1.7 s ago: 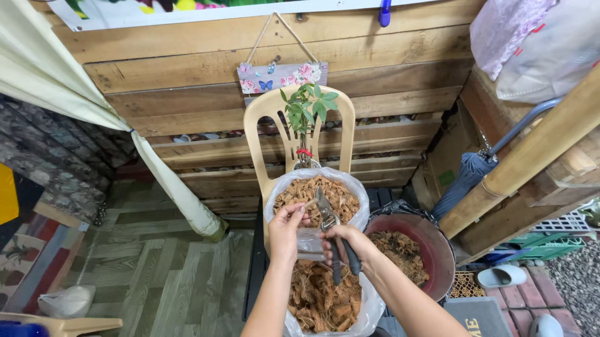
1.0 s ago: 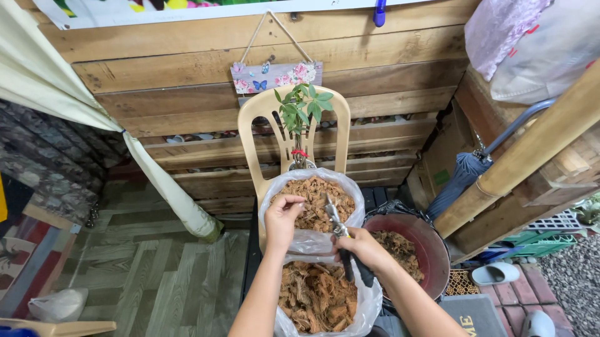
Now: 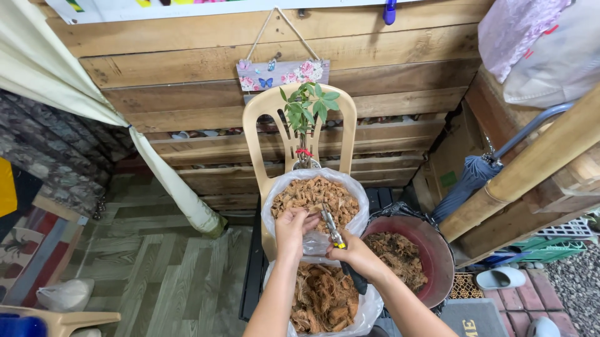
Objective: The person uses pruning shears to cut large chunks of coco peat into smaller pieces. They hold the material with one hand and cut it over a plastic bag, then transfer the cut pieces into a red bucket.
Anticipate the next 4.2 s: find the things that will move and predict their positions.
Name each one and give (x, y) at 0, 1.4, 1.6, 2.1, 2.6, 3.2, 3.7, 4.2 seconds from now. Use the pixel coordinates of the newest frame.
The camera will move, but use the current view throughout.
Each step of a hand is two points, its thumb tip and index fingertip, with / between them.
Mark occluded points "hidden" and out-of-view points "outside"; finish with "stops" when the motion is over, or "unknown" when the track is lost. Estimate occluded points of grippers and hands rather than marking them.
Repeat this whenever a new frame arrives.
black-handled pruning shears: (339, 244) (326, 245) (333, 241) (349, 237) (340, 237) (332, 238) stops
thin coco peat strip: (314, 213) (308, 218) (294, 207) hidden hidden hidden hidden hidden
left hand: (304, 210)/(305, 211) (306, 215)/(306, 216) (299, 208)/(299, 209) (314, 203)/(315, 202) (308, 213)/(311, 213) (308, 211)/(310, 209) (303, 205)/(300, 200) (309, 204)/(306, 202)
right hand: (330, 255)/(329, 242) (321, 255)/(321, 253) (331, 251)/(323, 247) (351, 250)/(334, 239) (334, 247)/(331, 240) (327, 248)/(325, 243) (324, 248)/(323, 242) (331, 247)/(327, 247)

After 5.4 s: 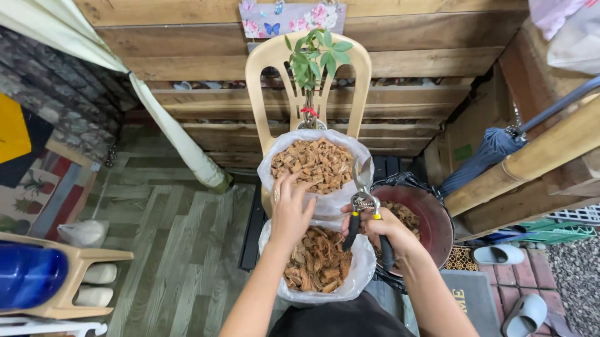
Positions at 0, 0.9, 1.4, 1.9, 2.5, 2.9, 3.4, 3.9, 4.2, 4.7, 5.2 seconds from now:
black-handled pruning shears: (366, 208) (351, 205) (336, 210) (339, 210) (336, 208) (336, 208) (338, 207) (340, 206) (339, 207) (340, 210) (345, 206)
brown coco peat chunk: hidden (313, 221) (311, 169) (314, 170) (315, 172) (313, 168) (311, 160) (313, 160) (313, 162) (315, 165) (304, 172)
left hand: (312, 200)/(309, 188) (305, 225)/(317, 221) (305, 164)/(312, 162) (314, 171)/(316, 167) (314, 167)/(315, 166) (307, 160)/(316, 166) (308, 162)/(312, 156) (311, 165)/(306, 152) (309, 166)/(309, 159) (311, 166)/(311, 160) (298, 163)/(302, 157)
right hand: (369, 227)/(343, 210) (353, 225)/(335, 210) (333, 224)/(328, 221) (334, 223)/(328, 221) (331, 218)/(330, 224) (331, 220)/(329, 222) (331, 216)/(332, 218) (333, 214)/(331, 217) (334, 216)/(332, 218) (332, 221)/(336, 219) (337, 215)/(340, 219)

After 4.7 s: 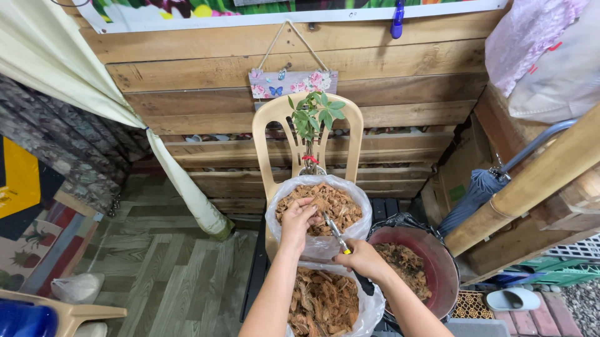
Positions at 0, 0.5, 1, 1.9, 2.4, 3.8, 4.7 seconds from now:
brown coco peat chunk: (318, 205) (308, 211) (316, 212) (318, 217) (315, 218) (316, 207) (319, 213)
left hand: (314, 206)/(313, 200) (302, 203)/(306, 197) (318, 211)/(319, 210) (317, 216)/(318, 223) (312, 213)/(314, 219) (316, 211)/(317, 203) (318, 215)/(317, 207)
right hand: (337, 259)/(341, 257) (342, 253)/(344, 257) (334, 252)/(336, 258) (333, 249)/(334, 251) (331, 252)/(329, 253) (337, 254)/(329, 256) (336, 251)/(336, 251)

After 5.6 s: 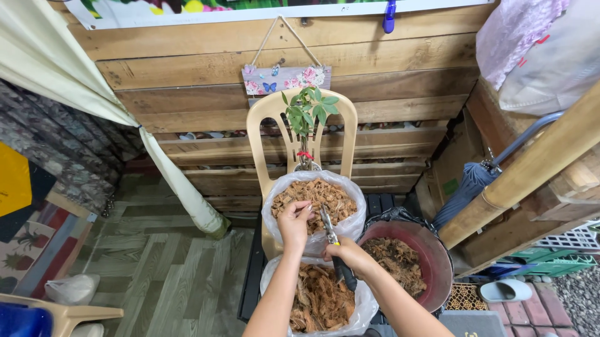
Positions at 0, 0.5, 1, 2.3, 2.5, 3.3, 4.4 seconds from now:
black-handled pruning shears: (334, 242) (329, 240) (329, 240) (360, 243) (348, 235) (347, 239) (334, 242)
left hand: (308, 207)/(309, 202) (310, 211)/(310, 208) (308, 212)/(309, 210) (324, 238)/(317, 229) (315, 251)/(316, 255) (330, 275)/(330, 273) (284, 208)/(286, 203)
right hand: (327, 250)/(324, 252) (325, 247)/(323, 246) (323, 248)/(326, 253) (362, 253)/(341, 237) (347, 248)/(329, 230) (348, 268)/(333, 244) (338, 268)/(325, 251)

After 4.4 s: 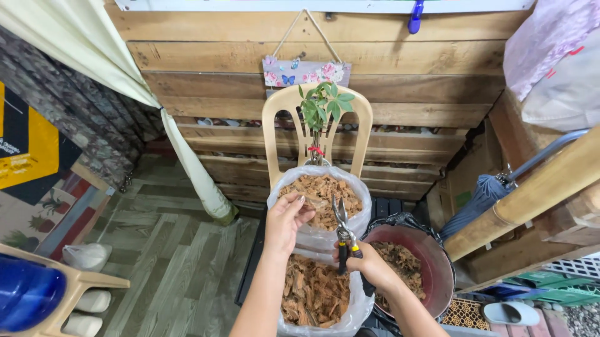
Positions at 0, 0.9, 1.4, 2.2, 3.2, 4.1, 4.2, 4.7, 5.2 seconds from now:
black-handled pruning shears: (346, 240) (341, 233) (343, 232) (337, 239) (335, 241) (352, 256) (353, 254) (348, 248) (352, 248)
left hand: (300, 199)/(303, 195) (312, 192)/(311, 188) (319, 204)/(321, 197) (316, 205)/(317, 199) (314, 208)/(316, 204) (320, 215)/(320, 209) (315, 207)/(316, 202) (309, 201)/(315, 192) (324, 219)/(325, 214)
right hand: (348, 265)/(336, 247) (337, 244)/(328, 245) (336, 245)/(332, 245) (331, 251)/(332, 251) (330, 250)/(331, 246) (351, 262)/(339, 268) (352, 260)/(340, 267) (346, 255)/(337, 260) (349, 255)/(340, 260)

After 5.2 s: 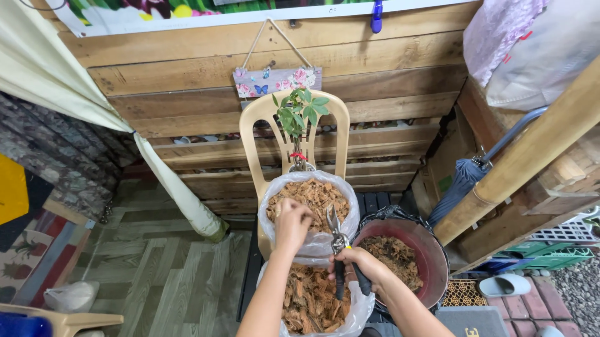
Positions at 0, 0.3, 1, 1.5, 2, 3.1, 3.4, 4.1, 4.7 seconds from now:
black-handled pruning shears: (342, 247) (337, 245) (323, 238) (336, 243) (339, 243) (346, 234) (350, 234) (345, 239) (336, 238)
small coco peat piece: (307, 216) (302, 204) (303, 210) hidden hidden hidden hidden hidden hidden
left hand: (311, 222)/(312, 217) (297, 200)/(298, 198) (303, 210)/(303, 208) (289, 207)/(290, 194) (298, 197)/(301, 187) (312, 212)/(309, 200) (299, 209)/(310, 200) (297, 218)/(300, 209) (302, 213)/(304, 208)
right hand: (340, 255)/(332, 260) (337, 256)/(328, 258) (319, 250)/(319, 253) (332, 251)/(328, 258) (336, 251)/(331, 255) (340, 240)/(338, 248) (346, 238)/(342, 245) (340, 246)/(338, 251) (333, 248)/(341, 244)

